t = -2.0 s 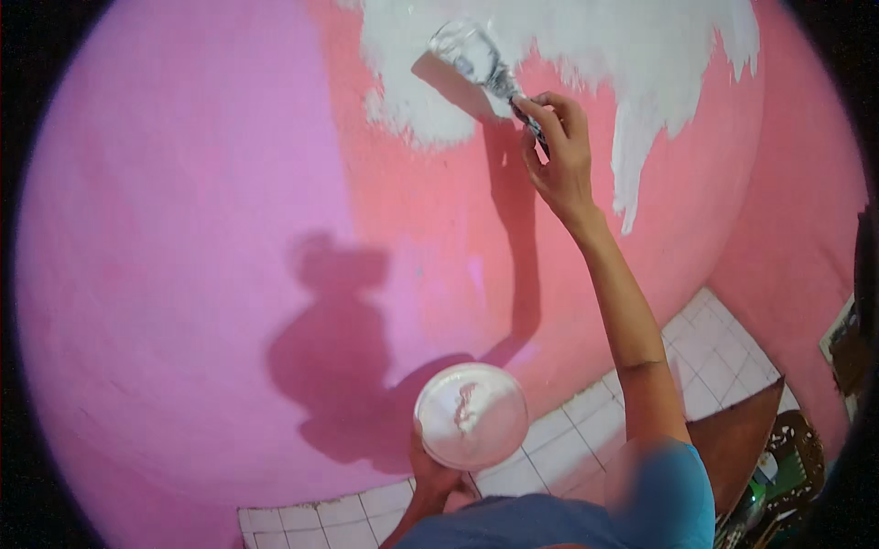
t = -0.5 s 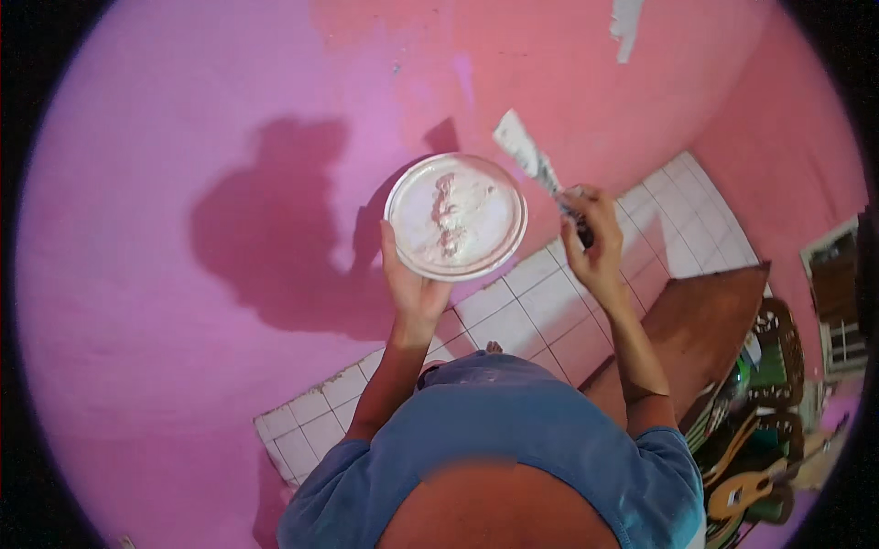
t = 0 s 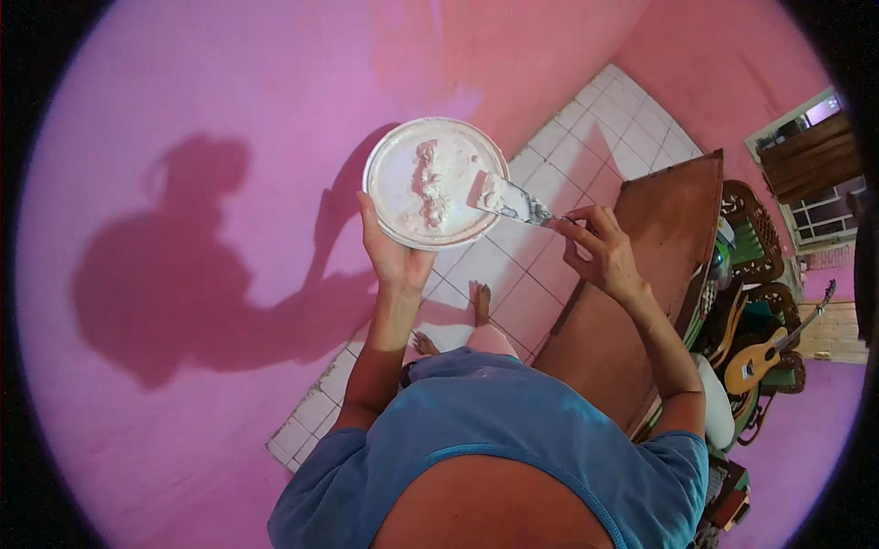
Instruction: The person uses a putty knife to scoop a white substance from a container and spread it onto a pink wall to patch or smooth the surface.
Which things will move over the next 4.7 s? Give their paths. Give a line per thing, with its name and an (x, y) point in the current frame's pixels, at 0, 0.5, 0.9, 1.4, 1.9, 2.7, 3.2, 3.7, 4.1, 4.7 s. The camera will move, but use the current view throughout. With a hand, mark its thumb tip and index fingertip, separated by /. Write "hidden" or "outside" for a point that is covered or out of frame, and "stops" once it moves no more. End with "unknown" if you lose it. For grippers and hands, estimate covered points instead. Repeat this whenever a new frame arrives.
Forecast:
metal putty knife with black handle: (536, 213) (401, 314) (387, 321) (366, 299) (440, 318) (407, 341) (409, 335) (424, 354) (447, 343) (404, 350)
round white plastic lid with putty: (435, 183) (346, 283) (308, 287) (322, 275) (336, 302) (351, 315) (348, 319) (367, 322) (373, 331) (369, 308)
left hand: (360, 194)/(402, 163) (295, 286)/(321, 266) (265, 288)/(289, 271) (279, 275)/(303, 260) (294, 291)/(318, 280) (319, 285)/(343, 287) (316, 296)/(340, 293) (332, 297)/(360, 295) (339, 304)/(365, 302) (330, 306)/(363, 287)
right hand: (574, 243)/(558, 221) (423, 329)/(421, 322) (400, 327)/(406, 330) (381, 303)/(387, 305) (453, 328)/(455, 320) (418, 346)/(427, 344) (414, 340)/(426, 339) (434, 359)/(444, 358) (460, 348)/(466, 347) (411, 359)/(422, 364)

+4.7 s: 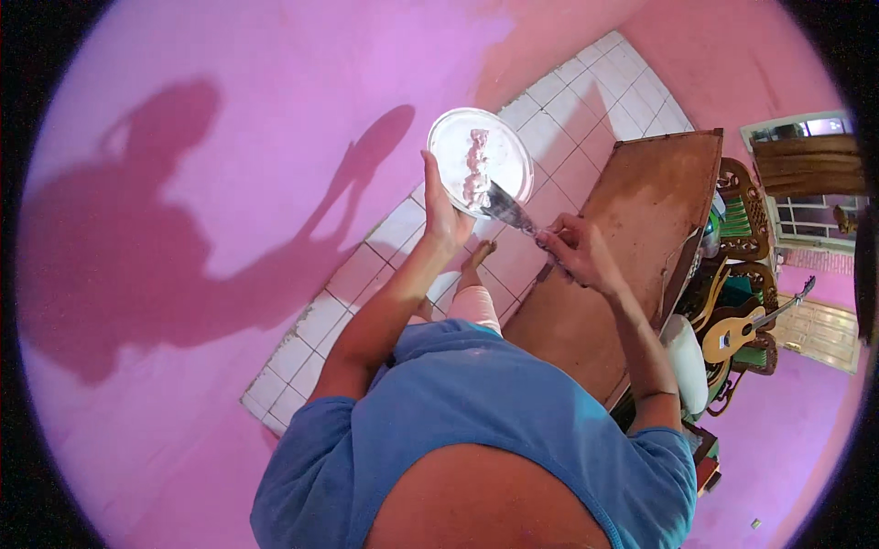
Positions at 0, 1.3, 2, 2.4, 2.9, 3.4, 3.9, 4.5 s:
metal putty knife with black handle: (526, 224) (576, 189) (632, 216) (631, 171) (719, 97) (711, 54) (689, 43) (688, 67)
round white plastic lid with putty: (479, 162) (533, 170) (510, 179) (563, 158) (699, 92) (680, 58) (662, 31) (658, 53)
left hand: (423, 152)/(464, 138) (469, 154)/(509, 145) (422, 170)/(477, 150) (508, 120)/(542, 127) (679, 48)/(682, 65) unknown
right hand: (541, 235)/(549, 244) (607, 227)/(598, 210) (655, 226)/(654, 220) (654, 173)/(648, 179) (729, 103)/(724, 104) (724, 75)/(720, 65) (703, 59)/(698, 50) (701, 83)/(698, 77)

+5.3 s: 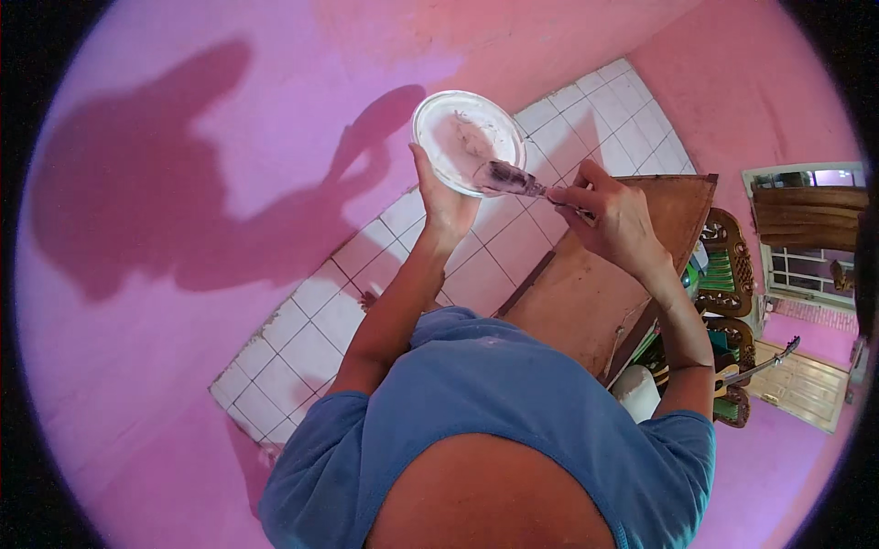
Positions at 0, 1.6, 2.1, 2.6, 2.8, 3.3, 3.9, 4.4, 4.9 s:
metal putty knife with black handle: (534, 188) (314, 280) (319, 304) (299, 317) (292, 321) (303, 329) (663, 299) (731, 269) (731, 251)
round white plastic lid with putty: (468, 143) (281, 252) (310, 270) (280, 267) (270, 270) (272, 295) (569, 266) (643, 253) (708, 219)
left hand: (408, 144)/(456, 119) (243, 251)/(275, 232) (265, 263)/(303, 251) (238, 268)/(276, 248) (231, 275)/(269, 253) (227, 298)/(262, 276) (501, 276)/(537, 240) (603, 261)/(622, 229) (698, 229)/(692, 191)
right hand: (569, 211)/(558, 197) (332, 311)/(326, 307) (337, 330)/(330, 319) (313, 346)/(315, 341) (307, 352)/(306, 348) (311, 347)/(324, 344) (676, 314)/(672, 314) (745, 273)/(740, 272) (741, 258)/(735, 261)

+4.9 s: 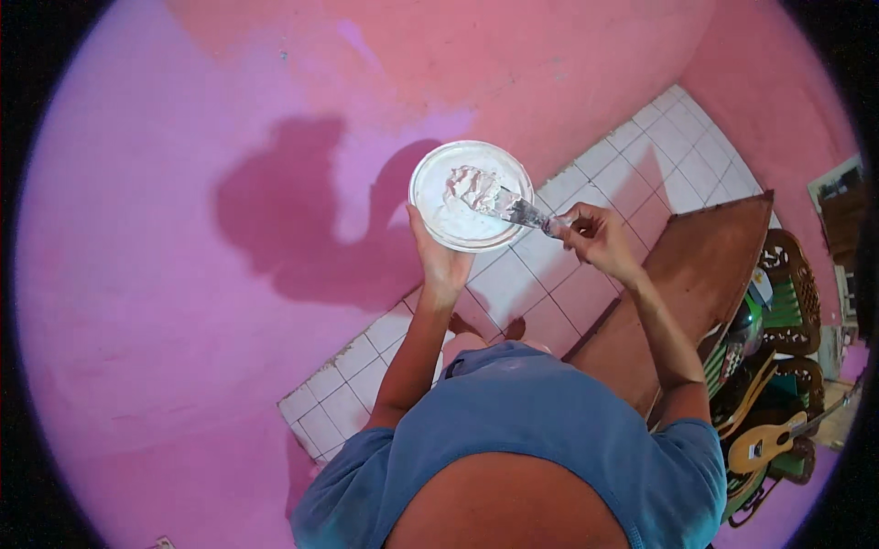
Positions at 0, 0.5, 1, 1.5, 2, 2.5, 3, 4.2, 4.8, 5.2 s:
metal putty knife with black handle: (537, 220) (649, 268) (704, 525) (487, 319) (565, 210) (459, 225) (174, 180) hidden hidden hidden
round white plastic lid with putty: (471, 195) (517, 253) (606, 506) (463, 305) (508, 231) (415, 250) (154, 203) (142, 436) (149, 435) (144, 402)
left hand: (407, 204)/(447, 177) (393, 226)/(487, 181) outside/(575, 446) (408, 277)/(450, 264) (446, 219)/(489, 205) (351, 211)/(408, 205) (114, 203)/(142, 168) (121, 420)/(128, 411) (128, 419)/(138, 410) (127, 390)/(136, 382)
right hand: (557, 225)/(562, 231) (693, 271)/(693, 251) (725, 521)/(729, 505) (506, 305)/(503, 292) (588, 202)/(589, 198) (472, 222)/(486, 212) (177, 181)/(198, 179) unknown

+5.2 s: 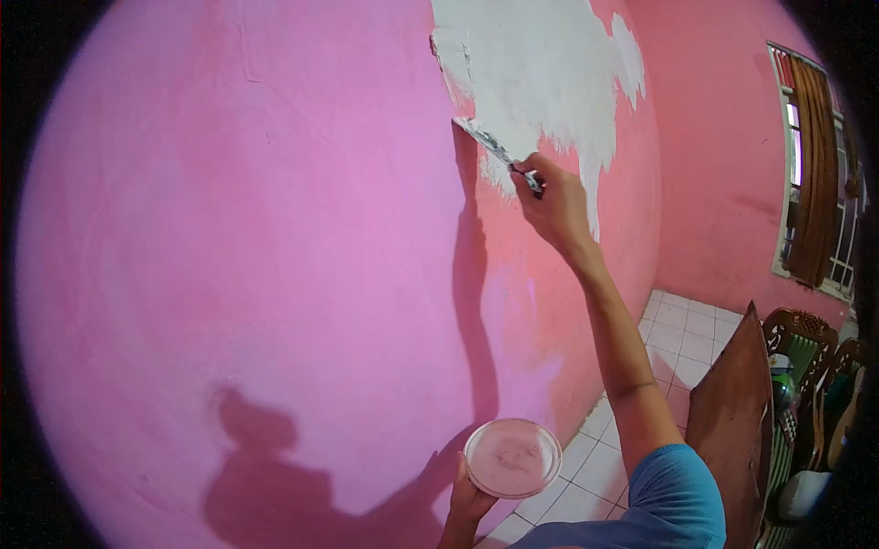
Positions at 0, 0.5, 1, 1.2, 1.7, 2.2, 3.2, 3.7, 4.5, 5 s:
metal putty knife with black handle: (500, 154) (492, 113) (481, 72) (494, 131) (520, 104) (538, 69) (527, 152) (514, 86) (499, 74) (518, 187)
round white plastic lid with putty: (512, 457) (514, 459) (515, 461) (515, 462) (547, 465) (563, 459) (545, 444) (547, 450) (529, 468) (529, 474)
right hand: (516, 167)/(523, 166) (511, 136)/(514, 134) (494, 88)/(502, 88) (510, 144)/(518, 145) (534, 123)/(538, 126) (547, 93)/(552, 94) (532, 173)/(538, 174) (523, 104)/(529, 104) (508, 87)/(515, 84) (536, 196)/(540, 190)

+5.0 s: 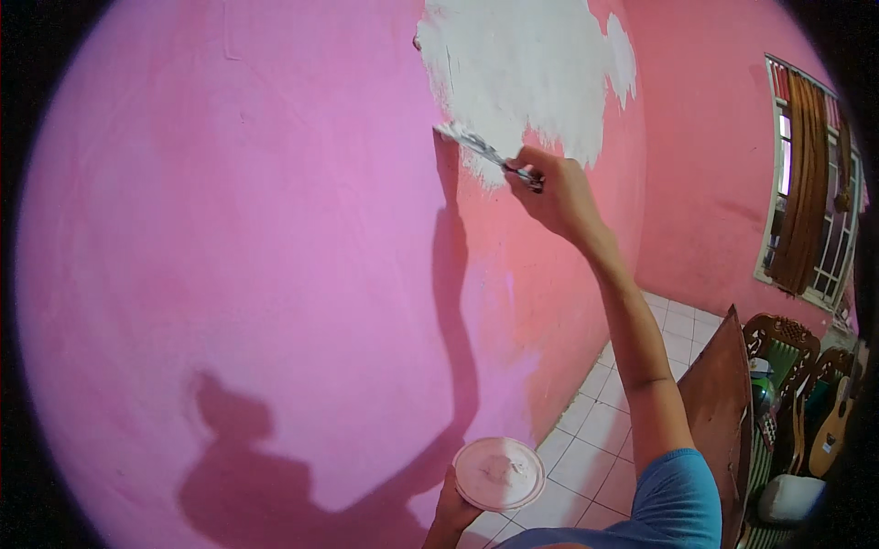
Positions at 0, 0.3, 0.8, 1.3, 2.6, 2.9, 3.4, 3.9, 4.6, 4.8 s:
metal putty knife with black handle: (490, 154) (480, 39) (497, 108) (467, 62) (532, 152) (520, 33) (499, 93) (506, 180) (493, 161) (500, 232)
round white plastic lid with putty: (499, 474) (500, 480) (494, 480) (493, 461) (528, 445) (522, 444) (493, 452) (486, 440) stops
left hand: (447, 460)/(479, 447) (450, 469)/(484, 459) (444, 468)/(477, 456) (445, 455)/(475, 443) (481, 438)/(511, 428) (473, 438)/(501, 424) (448, 445)/(478, 435) (440, 432)/(470, 423) stops
right hand: (510, 164)/(515, 158) (498, 53)/(505, 51) (516, 117)/(519, 113) (477, 85)/(480, 84) (543, 169)/(551, 166) (527, 46)/(534, 44) (509, 111)/(516, 109) (514, 202)/(521, 202) (502, 182)/(509, 181) (508, 247)/(514, 245)

